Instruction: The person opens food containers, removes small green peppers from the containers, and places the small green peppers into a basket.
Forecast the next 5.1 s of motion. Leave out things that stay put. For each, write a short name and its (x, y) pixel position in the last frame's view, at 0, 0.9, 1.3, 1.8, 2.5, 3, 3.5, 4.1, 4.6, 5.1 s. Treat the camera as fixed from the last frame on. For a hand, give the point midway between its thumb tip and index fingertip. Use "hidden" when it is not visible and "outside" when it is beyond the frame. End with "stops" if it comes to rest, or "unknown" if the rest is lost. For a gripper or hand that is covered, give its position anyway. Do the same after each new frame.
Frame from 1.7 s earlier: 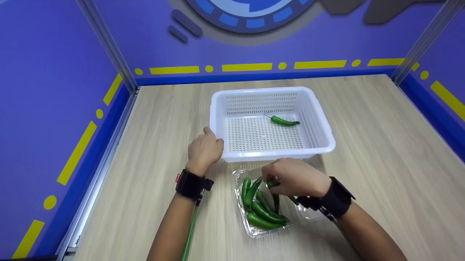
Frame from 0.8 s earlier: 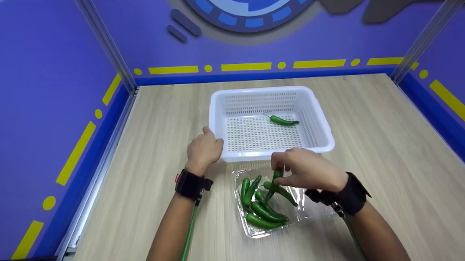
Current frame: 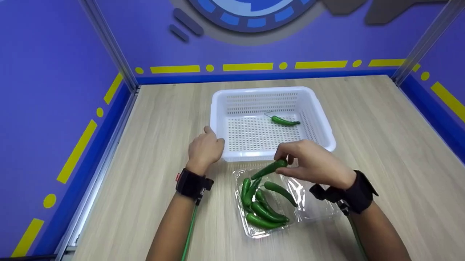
small green pepper: (268, 170) (277, 154) (285, 135) (287, 124) (286, 118) (287, 118) (284, 116) (283, 116) (280, 122) (279, 126)
right hand: (279, 172) (291, 158) (296, 140) (299, 131) (297, 122) (297, 120) (295, 118) (293, 118) (292, 124) (292, 127)

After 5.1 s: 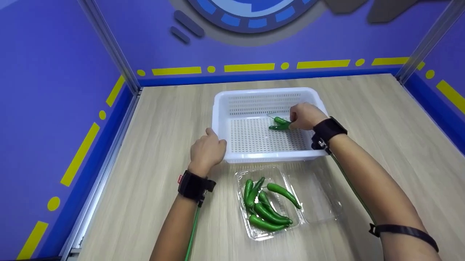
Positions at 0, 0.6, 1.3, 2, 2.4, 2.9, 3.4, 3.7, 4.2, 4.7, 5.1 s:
right hand: (295, 128) (296, 128) (297, 128) (297, 129) (296, 128) (295, 125) (293, 119) (294, 117) (293, 120) (291, 127) (292, 135)

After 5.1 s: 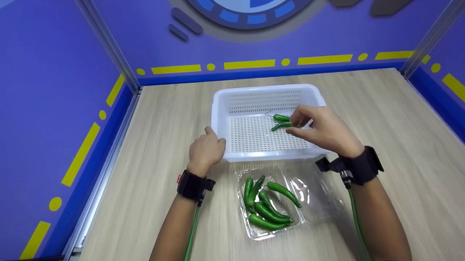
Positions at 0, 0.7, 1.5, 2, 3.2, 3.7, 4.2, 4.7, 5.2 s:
right hand: (292, 133) (289, 153) (273, 180) (270, 184) (271, 188) (274, 187) (277, 188) (270, 188) (269, 183)

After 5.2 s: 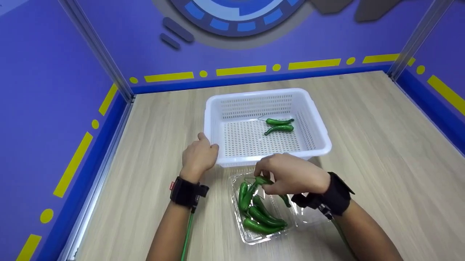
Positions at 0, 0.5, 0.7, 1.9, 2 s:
curved green pepper with thin stem: (277, 188) (271, 176) (273, 171) (274, 130) (275, 129)
right hand: (262, 186) (265, 175) (271, 169) (289, 138) (290, 135)

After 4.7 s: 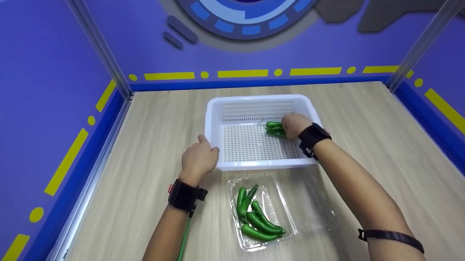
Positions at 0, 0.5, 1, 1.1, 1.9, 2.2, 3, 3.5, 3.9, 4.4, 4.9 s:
right hand: (293, 134) (292, 135) (291, 136) (291, 136) (289, 134) (293, 126) (275, 174) (255, 209) stops

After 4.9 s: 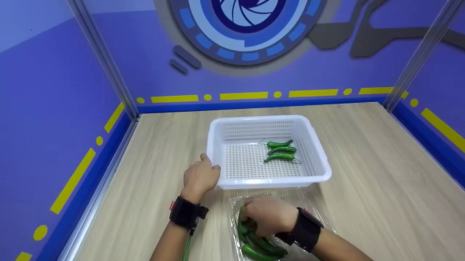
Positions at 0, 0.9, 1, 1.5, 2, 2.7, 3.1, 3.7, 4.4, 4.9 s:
short green pepper: (246, 225) (248, 224) (247, 224) (250, 224) (247, 222) (248, 214) (248, 214) (263, 184) (270, 154) (276, 155)
left hand: (213, 163) (221, 157) (222, 160) (223, 165) stops
right hand: (257, 231) (259, 225) (258, 224) (261, 224) (256, 220) (256, 214) (255, 213) (270, 185) (278, 159) (289, 155)

